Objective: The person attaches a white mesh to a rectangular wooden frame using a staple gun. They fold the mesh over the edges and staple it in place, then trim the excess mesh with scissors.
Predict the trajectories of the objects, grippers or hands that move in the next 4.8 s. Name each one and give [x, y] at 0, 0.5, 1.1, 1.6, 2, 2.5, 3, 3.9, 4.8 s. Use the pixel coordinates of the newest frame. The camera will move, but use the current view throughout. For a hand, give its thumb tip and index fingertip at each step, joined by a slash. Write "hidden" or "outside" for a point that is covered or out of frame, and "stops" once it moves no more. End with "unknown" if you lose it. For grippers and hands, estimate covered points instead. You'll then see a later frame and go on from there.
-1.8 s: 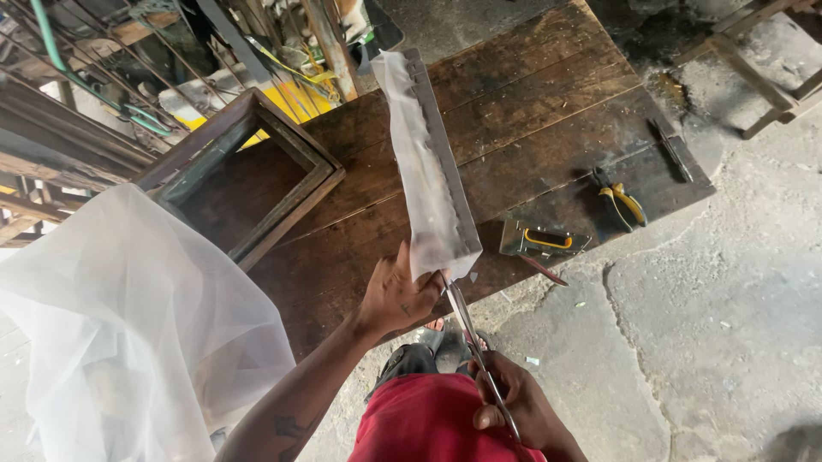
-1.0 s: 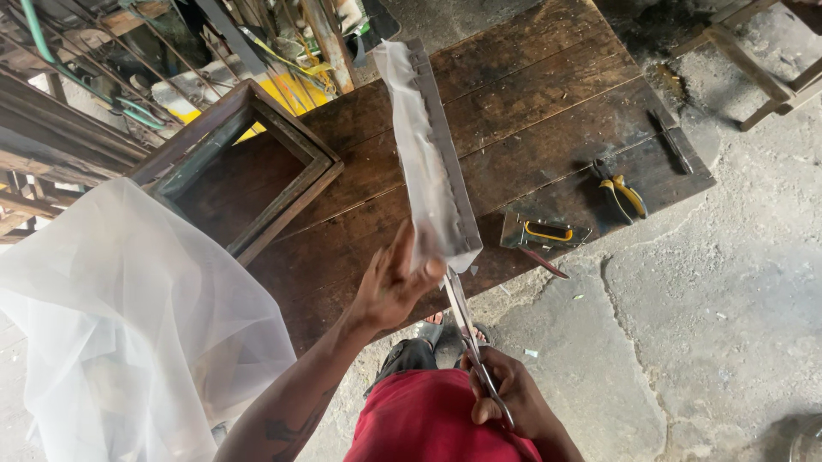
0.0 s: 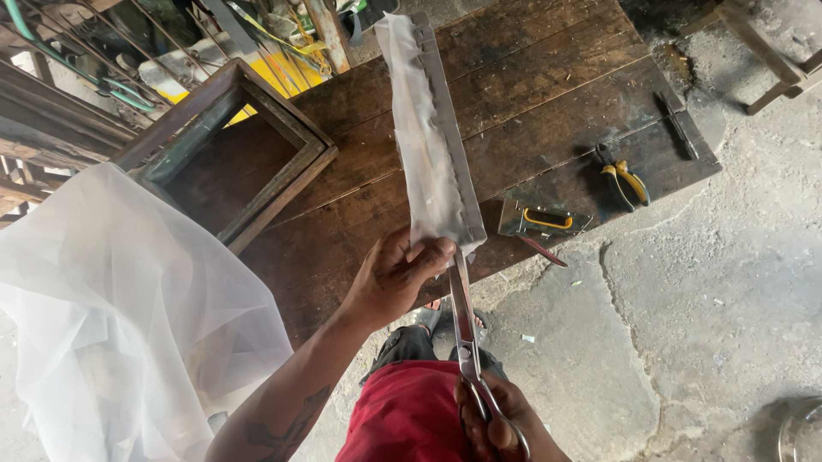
large metal scissors: [467, 352] [464, 350] [470, 342] [482, 304] [483, 257] [476, 205] [455, 138] [495, 125] [504, 160]
wooden frame with white mesh: [430, 136] [431, 135] [427, 140] [417, 142] [411, 146] [405, 148] [415, 150] [416, 145] [435, 167]
left hand: [444, 250]/[449, 252] [447, 255]/[452, 257] [444, 261]/[450, 269] [444, 263]/[448, 270] [448, 265]/[453, 270] [449, 263]/[457, 259] [459, 273]/[453, 278] [454, 273]/[464, 259] [442, 91]/[437, 88]
right hand: [507, 422]/[460, 395] [527, 420]/[455, 399] [524, 412]/[461, 400] [522, 355]/[487, 370] [510, 295]/[490, 322] [508, 228]/[494, 269] [474, 152]/[479, 193] [476, 199]/[506, 177] [462, 231]/[489, 190]

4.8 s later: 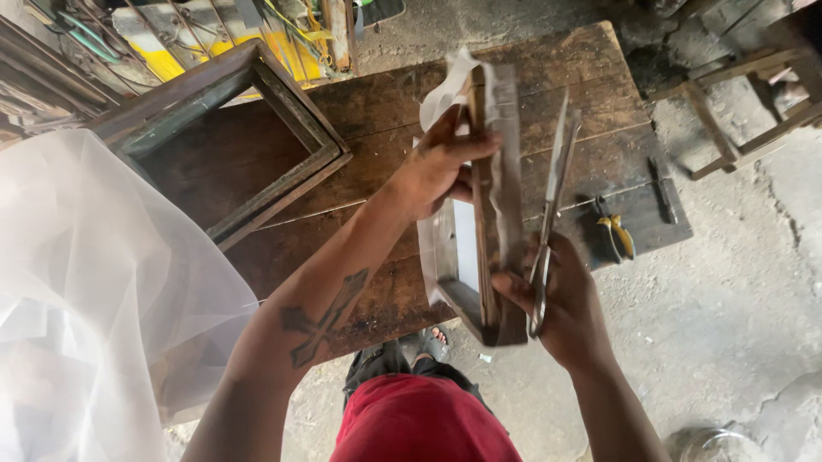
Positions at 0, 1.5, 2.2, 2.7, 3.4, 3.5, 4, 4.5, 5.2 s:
large metal scissors: [550, 216] hidden [528, 387] [507, 403] [487, 383] [486, 385] [480, 374] [490, 348] [506, 269]
wooden frame with white mesh: [478, 208] [456, 184] [475, 184] [477, 187] [481, 189] [480, 191] [476, 193] [468, 192] [468, 186]
left hand: [504, 138]/[489, 128] [477, 313]/[473, 290] [477, 287]/[477, 275] [479, 290]/[476, 273] [480, 297]/[473, 268] [479, 296]/[471, 265] [476, 297]/[469, 277] [471, 302]/[461, 277] [466, 307]/[465, 287]
right hand: [500, 280]/[525, 239] [458, 300]/[479, 281] [531, 456]/[510, 405] [555, 457]/[498, 443] [557, 444]/[469, 430] [554, 445]/[467, 429] [534, 436]/[460, 422] [534, 398]/[476, 398] [548, 299]/[505, 319]

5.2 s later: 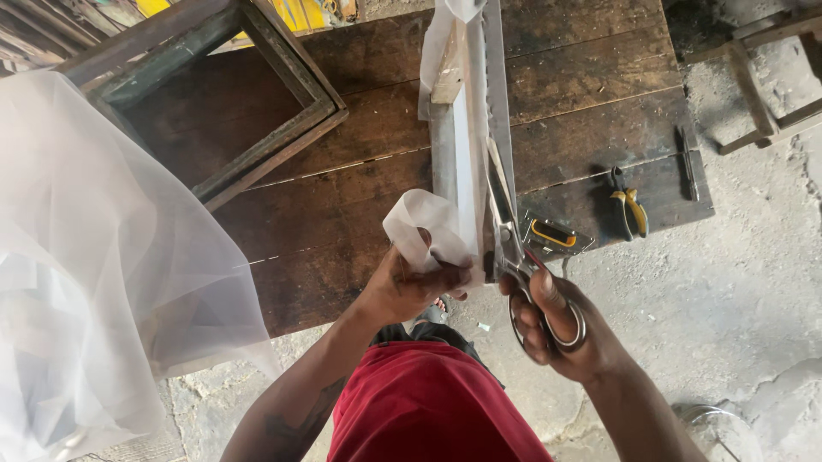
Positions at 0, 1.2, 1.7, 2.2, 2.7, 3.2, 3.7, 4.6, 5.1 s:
large metal scissors: [507, 237] [495, 96] [501, 95] [496, 87] [491, 87] [524, 112] [650, 266] [537, 320] [572, 171]
wooden frame with white mesh: [471, 144] [458, 142] [462, 145] [464, 144] [463, 144] [469, 150] [485, 147] [471, 124] [486, 114]
left hand: [462, 277]/[462, 255] [453, 279]/[452, 258] [460, 282]/[456, 251] [455, 286]/[448, 240] [447, 262]/[440, 226] [453, 79]/[427, 75] [501, 138]/[486, 99] [462, 255]/[466, 232] [458, 269]/[448, 235]
right hand: [550, 271]/[503, 291] [515, 110]/[500, 152] [518, 111]/[509, 148] [518, 98]/[505, 139] [503, 108]/[499, 143] [543, 160]/[506, 168] [634, 338]/[597, 295] [497, 379]/[508, 331] [510, 225]/[553, 181]

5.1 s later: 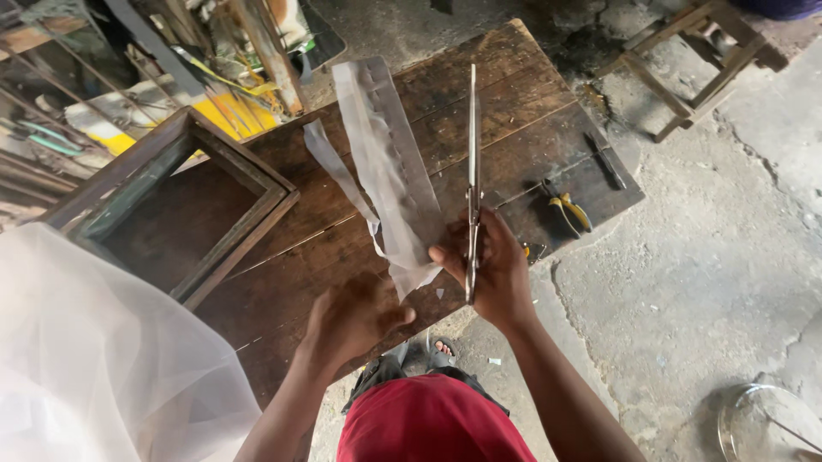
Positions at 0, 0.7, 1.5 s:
large metal scissors: [473, 199] [489, 209] [453, 343]
left hand: [413, 305]/[400, 278] [428, 278]/[419, 282] [421, 288]/[414, 288]
right hand: [435, 255]/[465, 211] [452, 274]/[473, 234] [496, 415]/[457, 391]

